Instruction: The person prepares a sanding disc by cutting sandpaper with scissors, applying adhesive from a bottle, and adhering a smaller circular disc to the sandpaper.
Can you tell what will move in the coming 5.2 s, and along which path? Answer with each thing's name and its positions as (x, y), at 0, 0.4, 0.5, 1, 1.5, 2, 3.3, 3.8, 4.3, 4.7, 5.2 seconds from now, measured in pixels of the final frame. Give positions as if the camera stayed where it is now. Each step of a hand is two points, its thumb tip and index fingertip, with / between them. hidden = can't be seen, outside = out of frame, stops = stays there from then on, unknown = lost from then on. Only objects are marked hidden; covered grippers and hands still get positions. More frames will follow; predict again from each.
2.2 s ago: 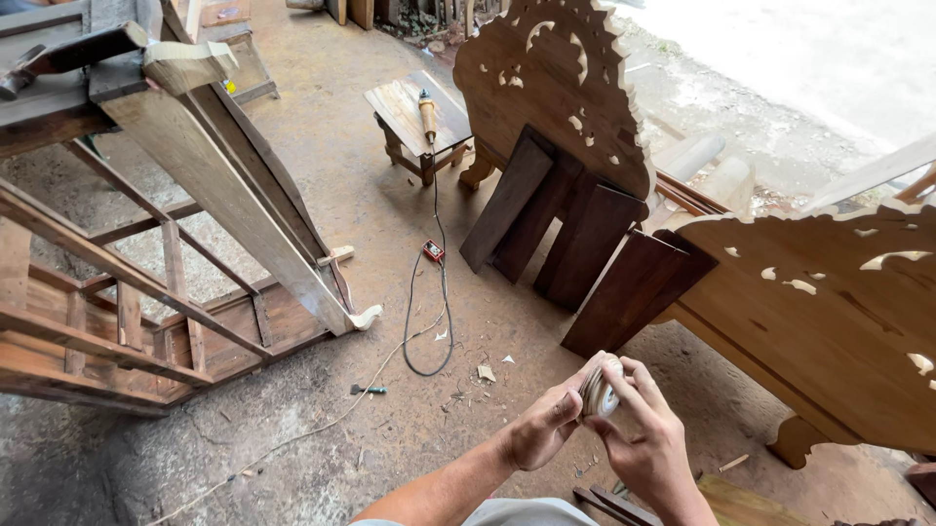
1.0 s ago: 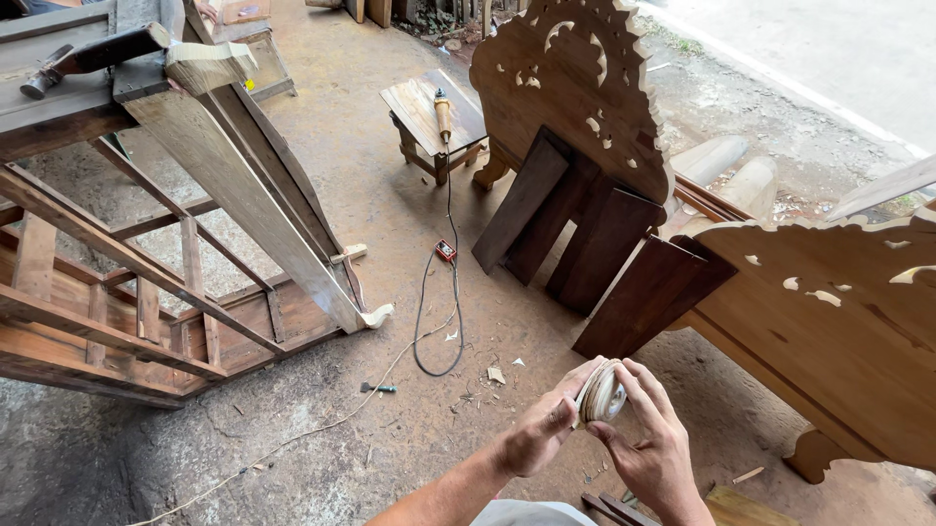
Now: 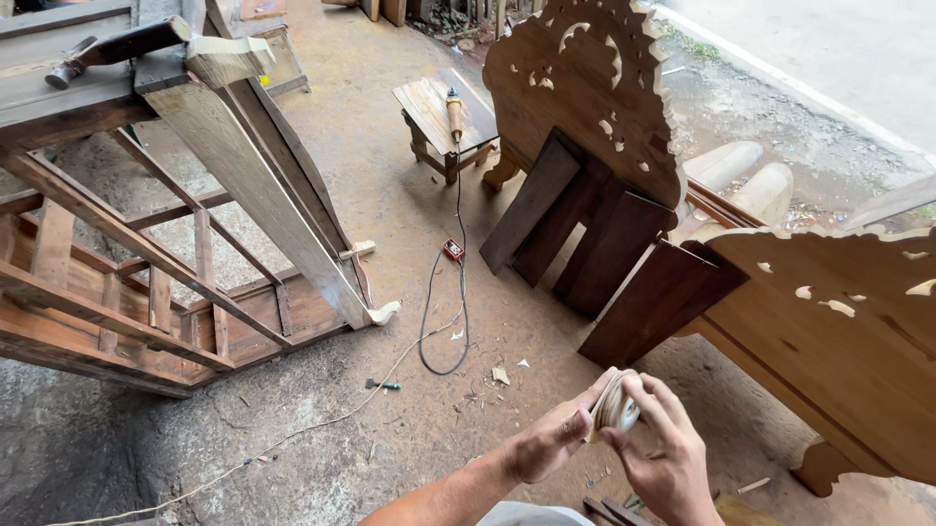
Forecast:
round layered sanding backing pad with white hub: (620, 403) (617, 402) (617, 401) (626, 399) (619, 408) (616, 397) (596, 403) (604, 431) (616, 427) (621, 420) (580, 409)
red sandpaper disc with pale printed back: (601, 405) (602, 403) (602, 403) (606, 402) (598, 404) (594, 400) (577, 391) (560, 416) (561, 424) (561, 418) (561, 409)
left hand: (580, 413)/(614, 369) (606, 444)/(607, 367) (598, 442)/(608, 369) (592, 428)/(619, 371) (576, 421)/(626, 376) (567, 414)/(606, 373) (538, 386)/(591, 374) (509, 382)/(565, 401) (495, 382)/(561, 404) (497, 385)/(560, 400) (533, 414)/(576, 391)
right hand: (602, 431)/(625, 378) (610, 421)/(632, 377) (609, 421)/(632, 377) (610, 428)/(636, 375) (601, 439)/(622, 387) (596, 425)/(629, 376) (577, 436)/(597, 380) (588, 466)/(589, 409) (596, 451)/(606, 397) (633, 430)/(627, 390) (568, 428)/(583, 380)

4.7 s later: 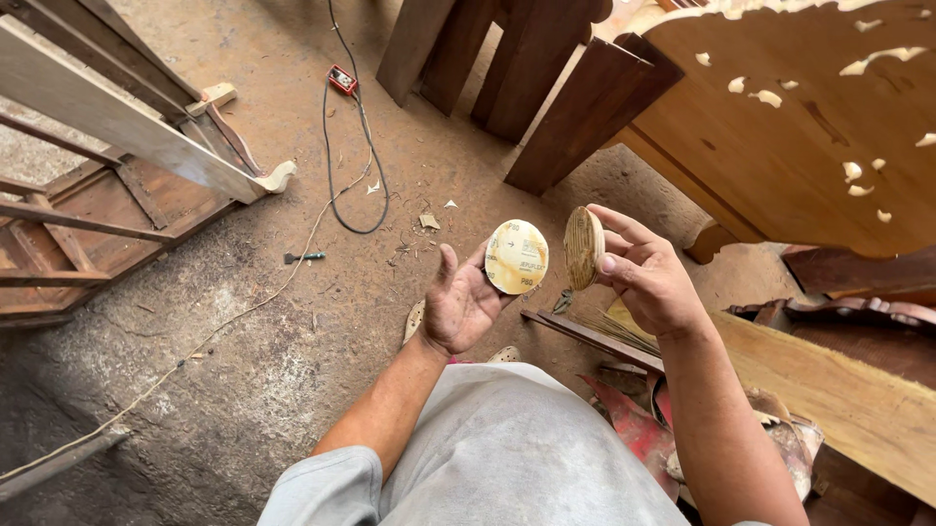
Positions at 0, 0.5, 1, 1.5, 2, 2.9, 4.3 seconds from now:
round layered sanding backing pad with white hub: (584, 247) (537, 247) (553, 253) (539, 234) (518, 83) outside outside
red sandpaper disc with pale printed back: (516, 257) (515, 256) (542, 263) (530, 241) (491, 48) outside outside
left hand: (434, 244)/(511, 231) (484, 277)/(530, 223) (525, 308)/(542, 227) (542, 287)/(531, 200) (510, 149)/(502, 47) outside outside
right hand: (600, 259)/(587, 208) (526, 273)/(536, 211) (546, 283)/(564, 221) (536, 260)/(554, 198) (527, 85)/(514, 66) outside outside

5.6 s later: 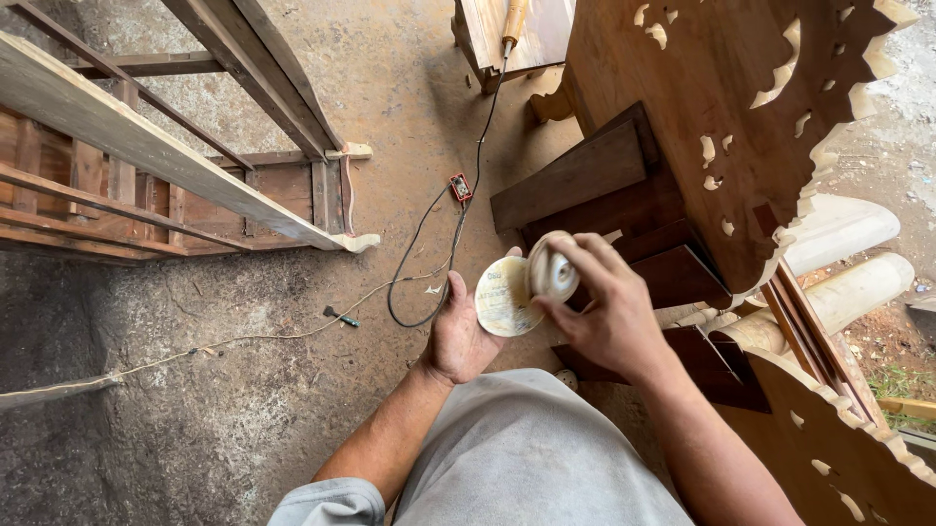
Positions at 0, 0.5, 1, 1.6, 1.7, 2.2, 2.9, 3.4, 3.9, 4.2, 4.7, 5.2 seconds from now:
round layered sanding backing pad with white hub: (553, 269) (545, 273) (546, 297) (599, 255) (599, 254) (606, 261) (579, 280) (580, 275) (576, 280) (579, 272) (586, 276) (597, 273)
red sandpaper disc with pale printed back: (506, 297) (515, 293) (523, 301) (581, 270) (582, 268) (591, 276) (566, 289) (565, 282) (557, 289) (571, 277) (580, 284) (576, 297)
left hand: (444, 270)/(520, 257) (449, 276)/(530, 262) (477, 260)/(553, 257) (564, 301)/(572, 235) (587, 331)/(580, 234) (596, 345)/(588, 233) (551, 347)/(577, 247) (536, 315)/(578, 248) (519, 300)/(581, 253) (543, 315)/(577, 244) (581, 358)/(580, 251) (560, 326)/(577, 277)
right hand: (534, 299)/(548, 233) (529, 308)/(539, 242) (547, 328)/(543, 271) (607, 272)/(612, 229) (613, 259)/(605, 223) (603, 275)/(618, 229) (568, 310)/(598, 250) (562, 311)/(592, 253) (558, 312)/(585, 257) (569, 297)/(597, 238) (599, 285)/(593, 243) (628, 282)/(598, 247)

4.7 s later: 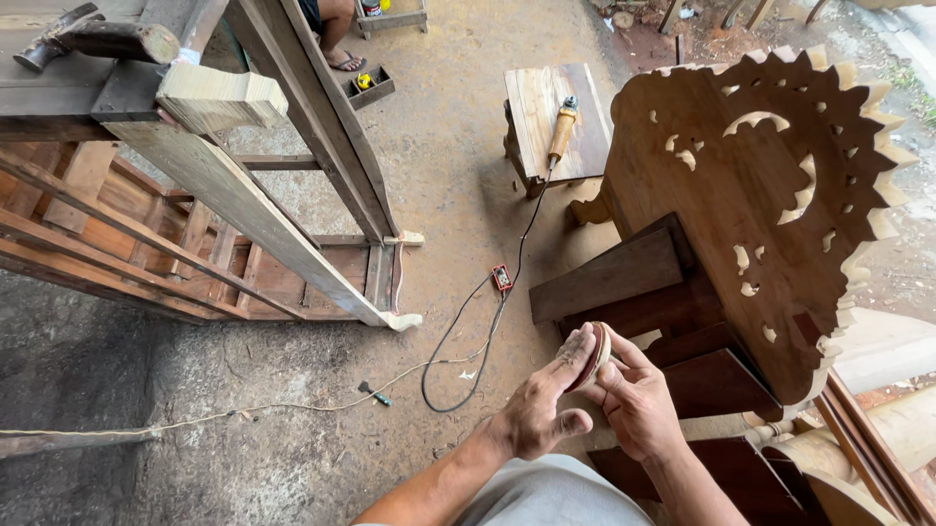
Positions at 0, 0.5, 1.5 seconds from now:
round layered sanding backing pad with white hub: (592, 355) (600, 351) (605, 341)
red sandpaper disc with pale printed back: (584, 357) (580, 369) (539, 383)
left hand: (583, 422)/(585, 330) (565, 395)/(581, 352) (544, 412)/(549, 367)
right hand: (604, 362)/(599, 326) (628, 359)/(602, 328) (641, 351)/(610, 315)

